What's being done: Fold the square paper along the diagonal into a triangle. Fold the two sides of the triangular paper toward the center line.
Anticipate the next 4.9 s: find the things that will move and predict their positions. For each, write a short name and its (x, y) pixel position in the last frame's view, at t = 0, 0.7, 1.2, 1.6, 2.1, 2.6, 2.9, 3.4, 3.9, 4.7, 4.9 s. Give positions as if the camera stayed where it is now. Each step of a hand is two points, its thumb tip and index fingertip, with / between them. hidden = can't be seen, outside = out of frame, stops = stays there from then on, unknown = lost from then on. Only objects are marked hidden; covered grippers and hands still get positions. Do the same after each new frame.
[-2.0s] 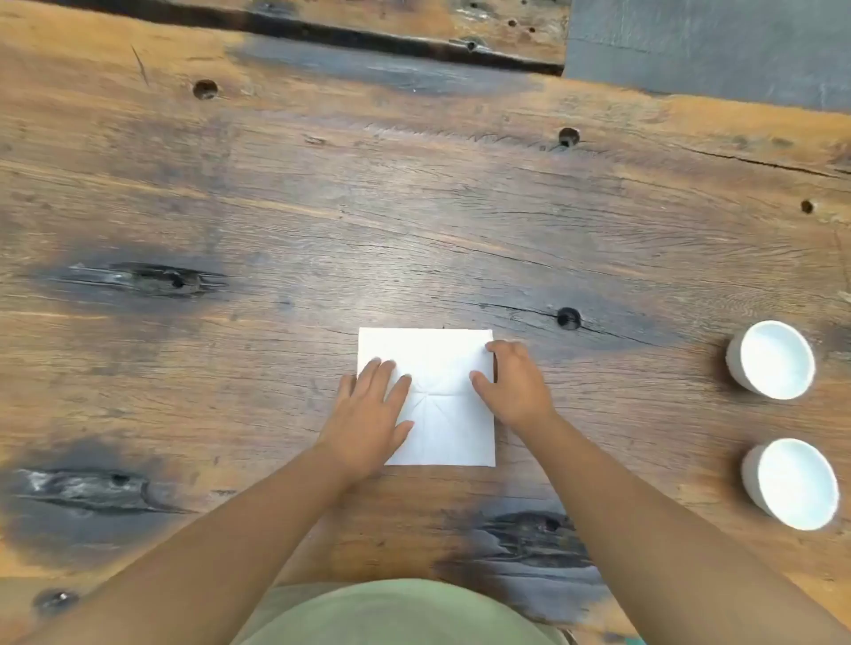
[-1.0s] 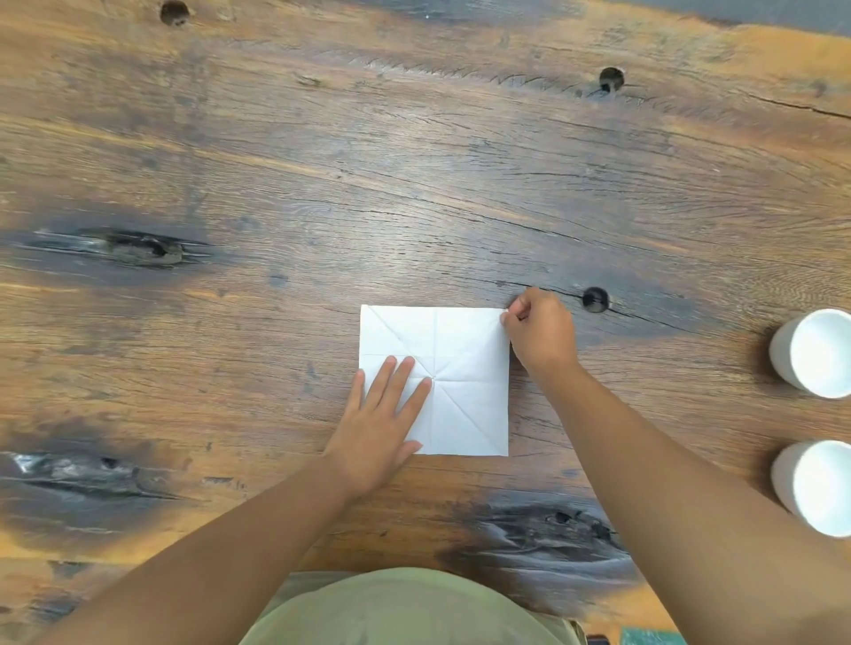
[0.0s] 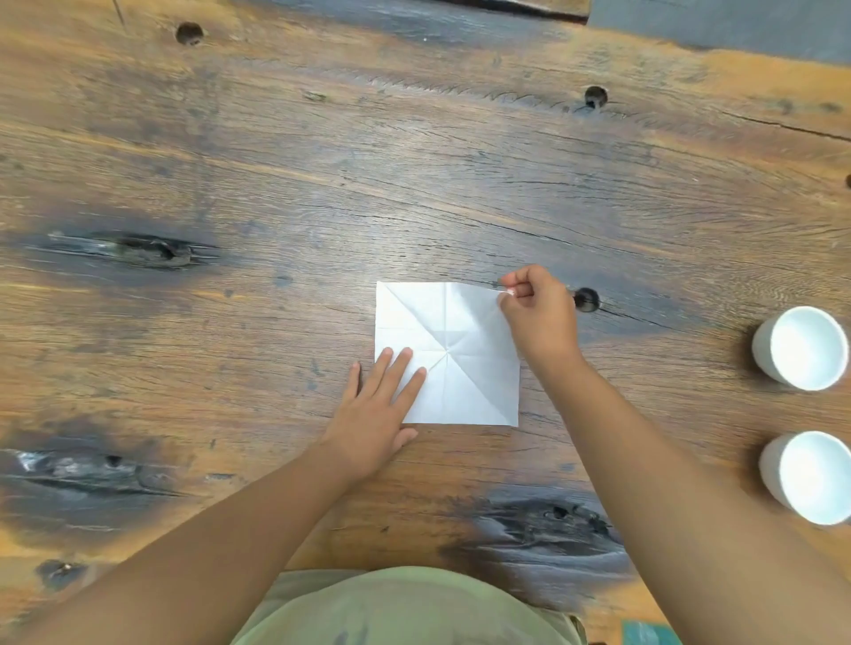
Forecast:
white square paper: (447, 352) (394, 367) (405, 370) (402, 368) (423, 375) (427, 379) (433, 380) (436, 380) (442, 375) (421, 379) (420, 381)
left hand: (416, 426)/(419, 365) (375, 469)/(376, 413) (361, 476)/(363, 422) (361, 476)/(363, 428) (384, 480)/(384, 428) (403, 432)/(391, 382) (427, 417)/(430, 352) (430, 420)/(427, 349) (433, 417)/(431, 346) (420, 417)/(408, 349) (422, 420)/(410, 351)
right hand: (508, 297)/(503, 285) (398, 377)/(389, 368) (373, 408)/(373, 398) (388, 397)/(380, 395) (436, 420)/(451, 383) (446, 406)/(452, 370) (446, 404)/(447, 355) (440, 405)/(444, 344) (505, 394)/(520, 338) (424, 402)/(423, 342) (424, 412)/(419, 348)

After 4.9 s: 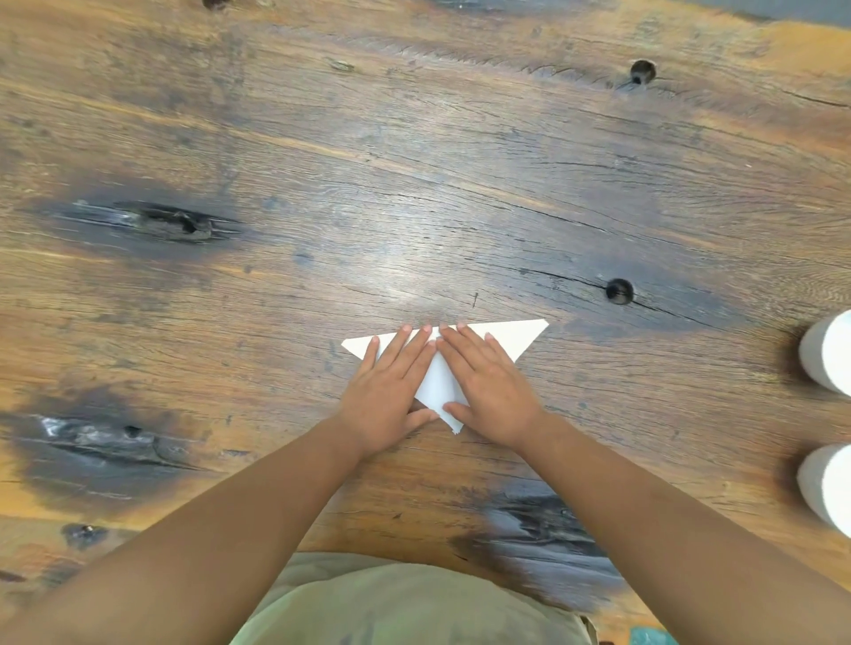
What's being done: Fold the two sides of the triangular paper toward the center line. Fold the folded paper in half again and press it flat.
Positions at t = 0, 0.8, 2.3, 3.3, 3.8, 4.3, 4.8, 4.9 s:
white square paper: (440, 368) (437, 367) (450, 369) (453, 351) (433, 361) (437, 400) (445, 411) (449, 410)
left hand: (440, 408)/(431, 336) (430, 406)/(419, 338) (434, 412)/(426, 348) (447, 396)/(451, 344) (437, 361)/(412, 290) (423, 384)/(417, 397) (421, 397)/(423, 399) (420, 396)/(420, 398)
right hand: (443, 401)/(440, 334) (446, 401)/(442, 335) (473, 391)/(479, 339) (457, 343)/(455, 343) (454, 357)/(440, 357) (464, 385)/(453, 381) (473, 393)/(471, 396) (475, 396)/(474, 398)

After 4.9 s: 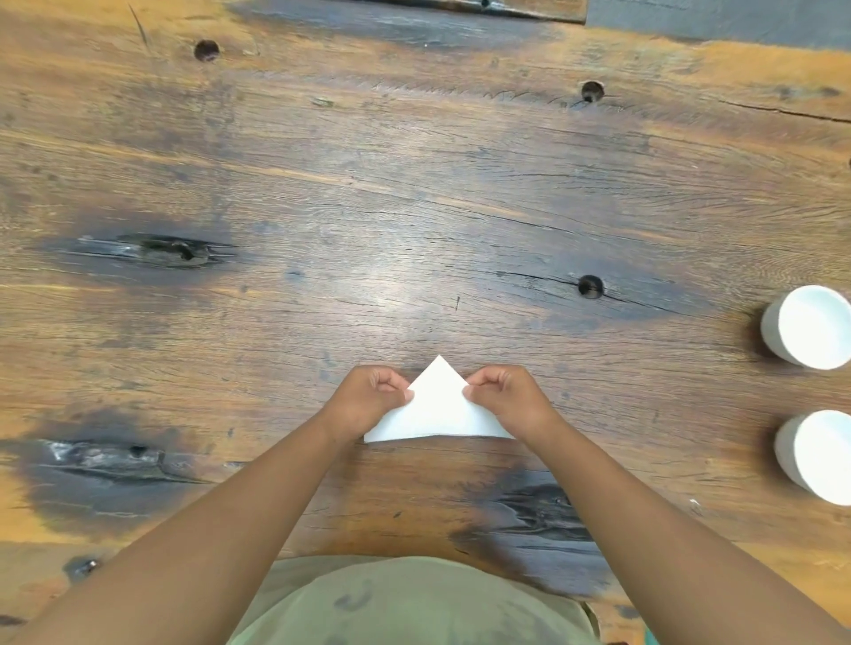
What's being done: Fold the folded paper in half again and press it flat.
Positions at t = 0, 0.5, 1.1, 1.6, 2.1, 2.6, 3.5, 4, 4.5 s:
white square paper: (439, 406) (441, 385) (436, 385) (438, 374) (438, 371) (442, 369) stops
left hand: (412, 395)/(411, 397) (414, 374)/(409, 379) (407, 374)/(386, 381) (406, 362)/(383, 377) (404, 356)/(378, 375) (433, 400)/(433, 341) (432, 423)/(444, 339) (432, 420)/(444, 337) (430, 424)/(431, 350)
right hand: (463, 391)/(462, 393) (477, 368)/(470, 371) (470, 370)/(474, 371) (470, 358)/(482, 363) (476, 355)/(485, 362) (452, 397)/(459, 356) (468, 417)/(468, 358) (506, 452)/(503, 398) (504, 440)/(501, 400)

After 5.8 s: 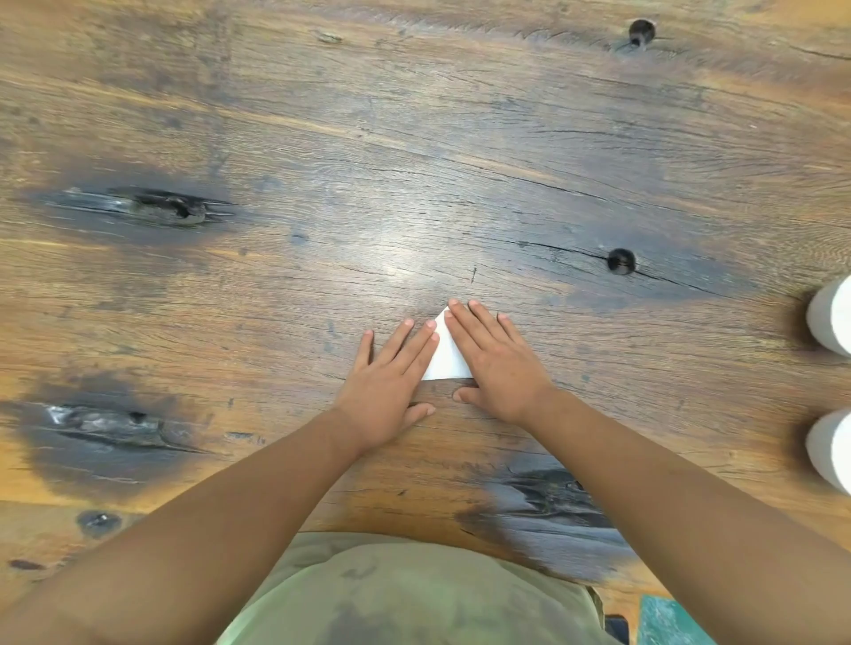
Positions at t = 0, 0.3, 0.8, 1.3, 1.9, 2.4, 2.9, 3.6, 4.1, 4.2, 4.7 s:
white square paper: (447, 352) (444, 353) (442, 354) (452, 350) (459, 347) (460, 345) (469, 339) (438, 341) (441, 345) stops
left hand: (436, 405)/(433, 333) (403, 427)/(404, 362) (381, 452)/(383, 384) (383, 401)/(389, 384) (442, 396)/(453, 347) (442, 394)/(452, 343) (443, 390)/(445, 340) (408, 428)/(410, 373) (415, 413)/(414, 354) (418, 395)/(422, 339) (407, 362)/(424, 315)
right hand: (454, 393)/(451, 309) (453, 393)/(451, 308) (453, 394)/(451, 309) (476, 380)/(488, 321) (494, 359)/(515, 345) (500, 353)/(506, 351) (498, 340)/(492, 341) (428, 399)/(430, 350) (440, 404)/(432, 352) (442, 405)/(433, 352) (443, 423)/(433, 378)

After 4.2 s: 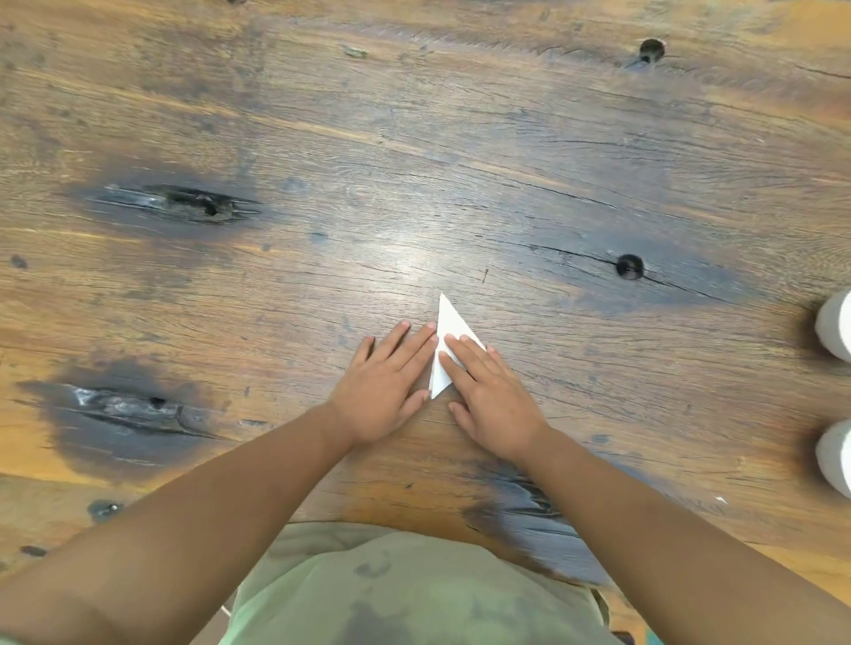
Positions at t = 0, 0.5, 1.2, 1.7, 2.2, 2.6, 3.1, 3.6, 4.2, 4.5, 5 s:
white square paper: (451, 340) (454, 345) (460, 343) (459, 342) (459, 343) (464, 343) (477, 342) (474, 336) (471, 337) (470, 337) (477, 337)
left hand: (428, 389)/(433, 335) (418, 358)/(436, 313) (424, 431)/(421, 378) (447, 393)/(445, 333) (458, 395)/(451, 328) (457, 396)/(450, 329) (461, 382)/(463, 324) (464, 382)/(465, 324) (420, 418)/(420, 359) (420, 420)/(422, 359) (439, 361)/(430, 363)
right hand: (451, 400)/(444, 348) (452, 417)/(443, 374) (496, 396)/(501, 344) (465, 380)/(474, 325) (454, 380)/(472, 326) (499, 405)/(519, 353) (498, 393)/(520, 336) (470, 376)/(488, 320) (468, 378)/(487, 321) (469, 376)/(486, 321) (503, 347)/(508, 313)

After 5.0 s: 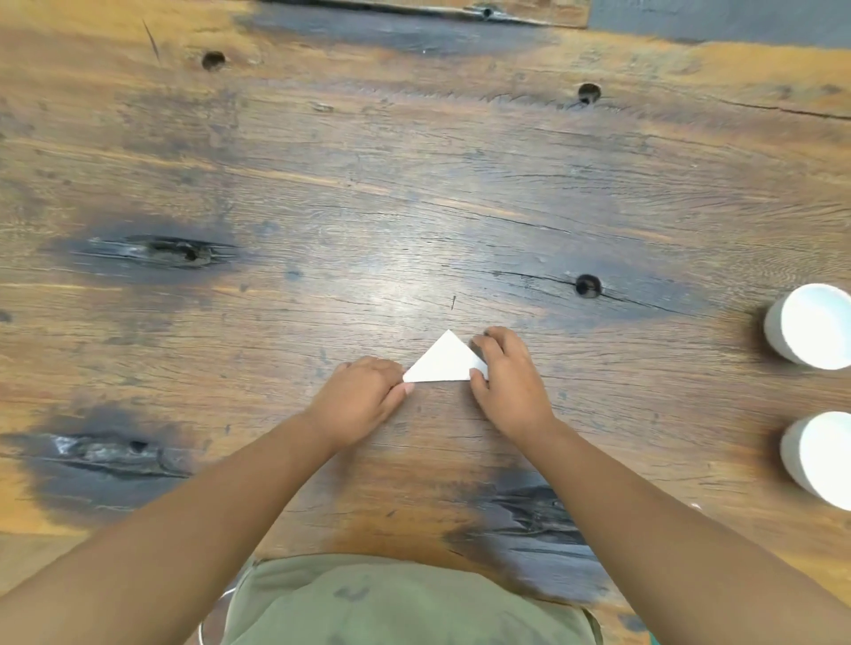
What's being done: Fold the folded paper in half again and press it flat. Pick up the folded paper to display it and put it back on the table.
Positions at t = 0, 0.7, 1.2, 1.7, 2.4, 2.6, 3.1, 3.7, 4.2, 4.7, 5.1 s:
left hand: (411, 386)/(405, 389) (432, 359)/(422, 354) (433, 364)/(421, 360) (406, 357)/(422, 348) unknown
right hand: (474, 369)/(476, 336) (476, 354)/(480, 351) (452, 368)/(455, 367) (464, 352)/(460, 359) unknown

